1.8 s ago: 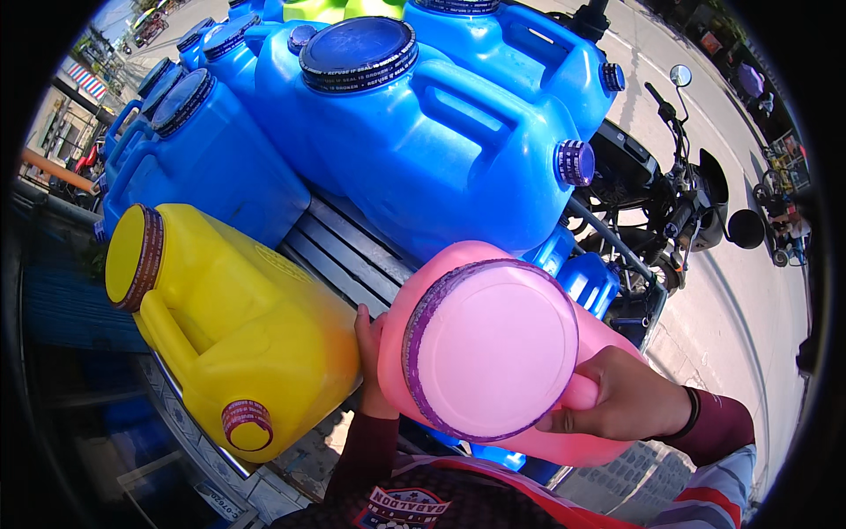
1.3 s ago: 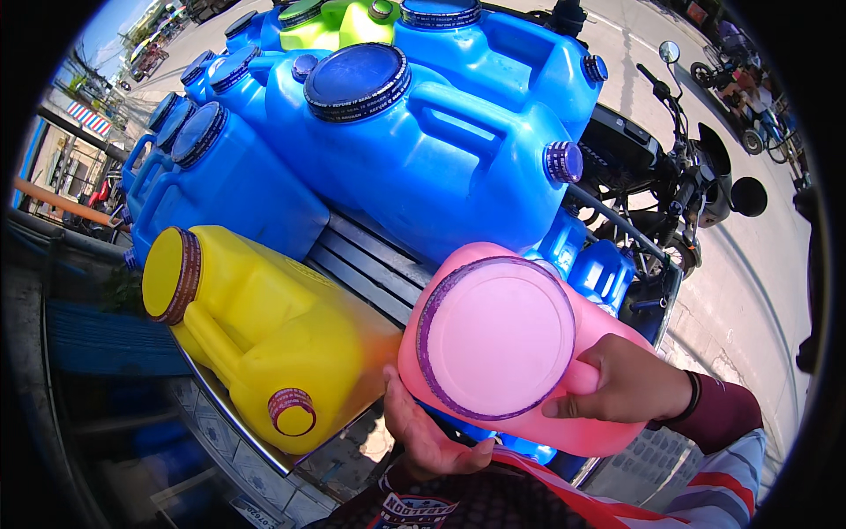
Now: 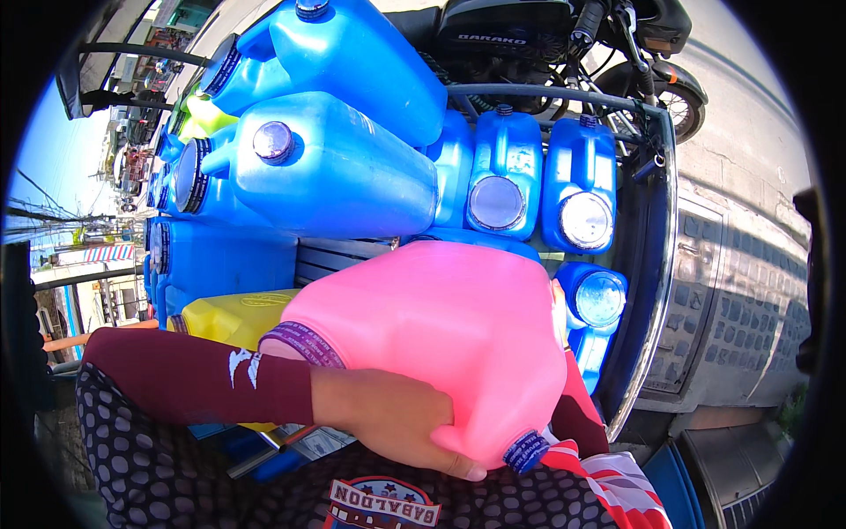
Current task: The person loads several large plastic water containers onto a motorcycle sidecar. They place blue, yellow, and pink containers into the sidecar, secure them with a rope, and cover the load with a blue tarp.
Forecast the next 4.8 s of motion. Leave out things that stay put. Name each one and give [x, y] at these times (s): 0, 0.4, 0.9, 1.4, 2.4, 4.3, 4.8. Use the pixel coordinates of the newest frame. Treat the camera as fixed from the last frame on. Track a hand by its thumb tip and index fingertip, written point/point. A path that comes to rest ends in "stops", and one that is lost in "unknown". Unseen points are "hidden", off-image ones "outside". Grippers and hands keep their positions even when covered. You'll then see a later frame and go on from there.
pink plastic water container: [430, 337] [423, 304] [389, 302] [314, 280] [292, 316] [266, 280] [260, 281]
left hand: [481, 469]/[408, 436] [483, 445]/[379, 403] [361, 399]/[332, 359] [260, 339]/[257, 329] [296, 304]/[302, 283] [238, 266]/[221, 262] [229, 254]/[220, 249]
right hand: [556, 281]/[534, 276] [531, 277]/[518, 273] [505, 283]/[507, 260] [444, 321]/[432, 255] [350, 290]/[371, 290] [355, 329]/[341, 283] [295, 308]/[305, 222]

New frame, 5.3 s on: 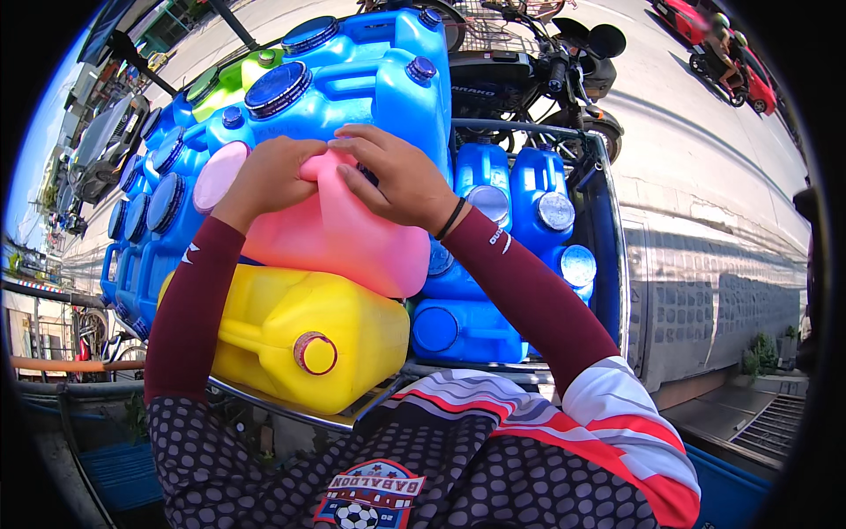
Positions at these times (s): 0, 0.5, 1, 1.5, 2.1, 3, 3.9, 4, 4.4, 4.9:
pink plastic water container: [330, 227] [319, 228] [317, 213] [314, 213] [307, 211] [305, 217] [295, 213] [298, 211] [304, 220] [318, 216]
left hand: [319, 177]/[328, 158] [319, 177]/[331, 162] [263, 181]/[241, 128] [247, 193]/[210, 158] [314, 81]/[285, 68] [305, 103]/[314, 63] [288, 115]/[294, 66] [268, 119]/[278, 61] [308, 99]/[299, 62] [309, 99]/[300, 66]
right hand: [341, 176]/[337, 147] [357, 163]/[373, 169] [373, 206]/[353, 169] [357, 200]/[347, 170] [353, 191]/[317, 172] [360, 180]/[327, 165] [360, 186]/[325, 173] [365, 182]/[330, 168] [359, 183]/[328, 170] [353, 185]/[327, 170]

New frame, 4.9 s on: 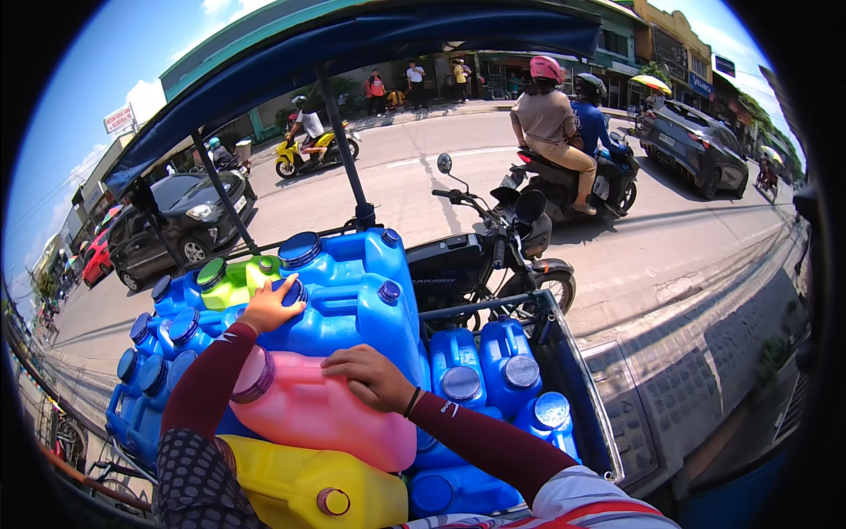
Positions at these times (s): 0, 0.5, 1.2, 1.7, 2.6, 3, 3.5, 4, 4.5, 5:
pink plastic water container: [324, 407] [331, 415] [332, 405] [318, 411] [310, 408] [302, 410] [323, 404] stops
left hand: [303, 307]/[294, 276] [303, 303]/[287, 272] [293, 337]/[290, 300] [274, 520]/[265, 489] [345, 492]/[314, 474] [346, 495]/[324, 467] outside/[279, 510] outside/[248, 519] outside outside
right hand: [348, 384]/[328, 374] [346, 383]/[325, 373] [373, 410]/[362, 372] [400, 465]/[404, 408] [331, 379]/[331, 359] [324, 365]/[339, 363] [373, 507]/[356, 446] [379, 352]/[387, 304] [367, 355]/[371, 307] [396, 297]/[388, 280]

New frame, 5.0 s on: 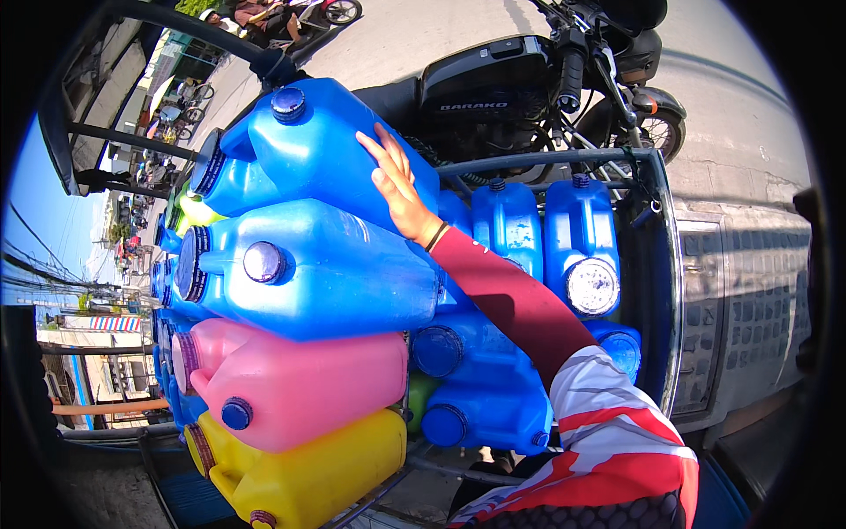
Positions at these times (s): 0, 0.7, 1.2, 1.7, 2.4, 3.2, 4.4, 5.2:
green and black rope: hidden [446, 202] [432, 483] [385, 477] [391, 441] [396, 462] [356, 476] [348, 500]
left hand: [257, 498]/[264, 484] [250, 490]/[254, 474] [413, 511]/[426, 497] [370, 488]/[389, 489] [384, 490]/[396, 481] [373, 515]/[386, 510] [347, 505]/[356, 497] [308, 501]/[306, 495]
right hand: [368, 176]/[364, 136] [457, 243]/[467, 260] [429, 497]/[437, 487] [428, 506]/[445, 499] [667, 170]/[660, 179] [434, 487]/[444, 479] [374, 396]/[365, 408] [359, 423]/[352, 427]

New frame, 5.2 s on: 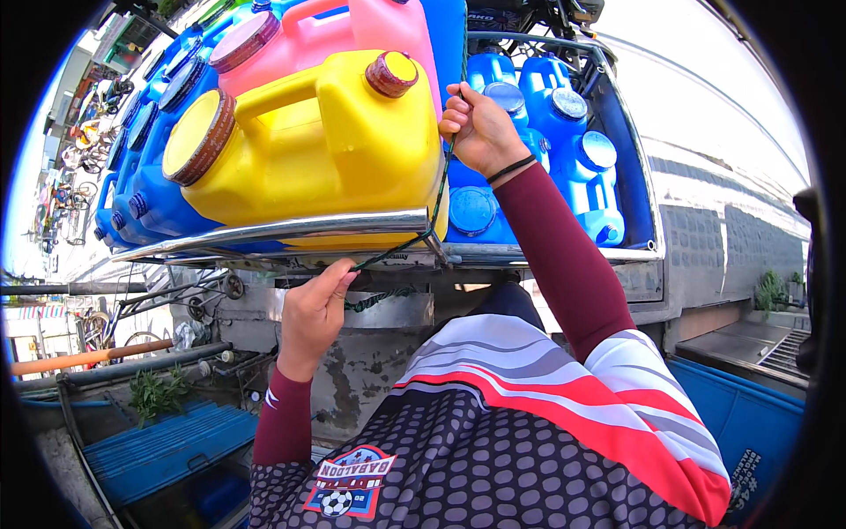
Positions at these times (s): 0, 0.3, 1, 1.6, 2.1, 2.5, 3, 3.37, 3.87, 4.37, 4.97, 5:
green and black rope: [426, 235] [441, 190] [444, 136] [442, 125] [450, 119] [451, 109] [432, 178] [439, 157] [508, 113] [589, 153] [547, 135] [546, 134]
left hand: [352, 275]/[351, 258] [358, 225]/[353, 214] [382, 216]/[339, 221] [404, 245]/[382, 224] [423, 222]/[392, 208] [421, 216]/[385, 218] [428, 223]/[396, 217] [441, 236]/[395, 238] [395, 290]/[387, 294] [423, 112]/[452, 105] [417, 106]/[455, 122] [422, 107]/[458, 122]
right hand: [462, 81]/[452, 88] [466, 200]/[458, 186] [434, 211]/[404, 206] [430, 212]/[403, 209] [432, 205]/[387, 204] [426, 214]/[406, 208] [443, 132]/[433, 123] [458, 81]/[491, 63] [642, 7]/outside unknown

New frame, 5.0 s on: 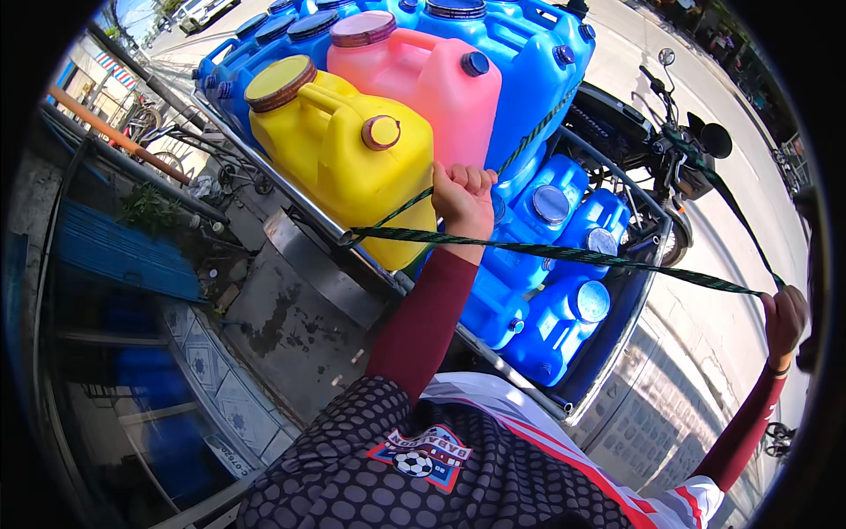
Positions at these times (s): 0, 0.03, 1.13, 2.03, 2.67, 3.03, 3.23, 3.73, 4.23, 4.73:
green and black rope: [509, 246] [513, 246] [444, 336] [327, 296] [352, 241] [342, 228] [348, 225] [357, 230] [380, 289] [373, 334]
left hand: [434, 158]/[451, 189] [439, 161]/[453, 190] [350, 268]/[362, 285] [334, 232]/[336, 222] [342, 225]/[322, 203] [341, 224]/[314, 189] [340, 219]/[319, 185] [341, 227]/[319, 200] [352, 246]/[361, 255] [347, 258]/[360, 261]
right hand: [764, 291]/[778, 307] [772, 292]/[783, 309] [705, 355]/[724, 359] [350, 317]/[358, 333] [361, 243]/[373, 228] [360, 234]/[370, 224] [368, 234]/[376, 228] [366, 262]/[374, 258] [444, 320]/[452, 326] [545, 418]/[558, 432]

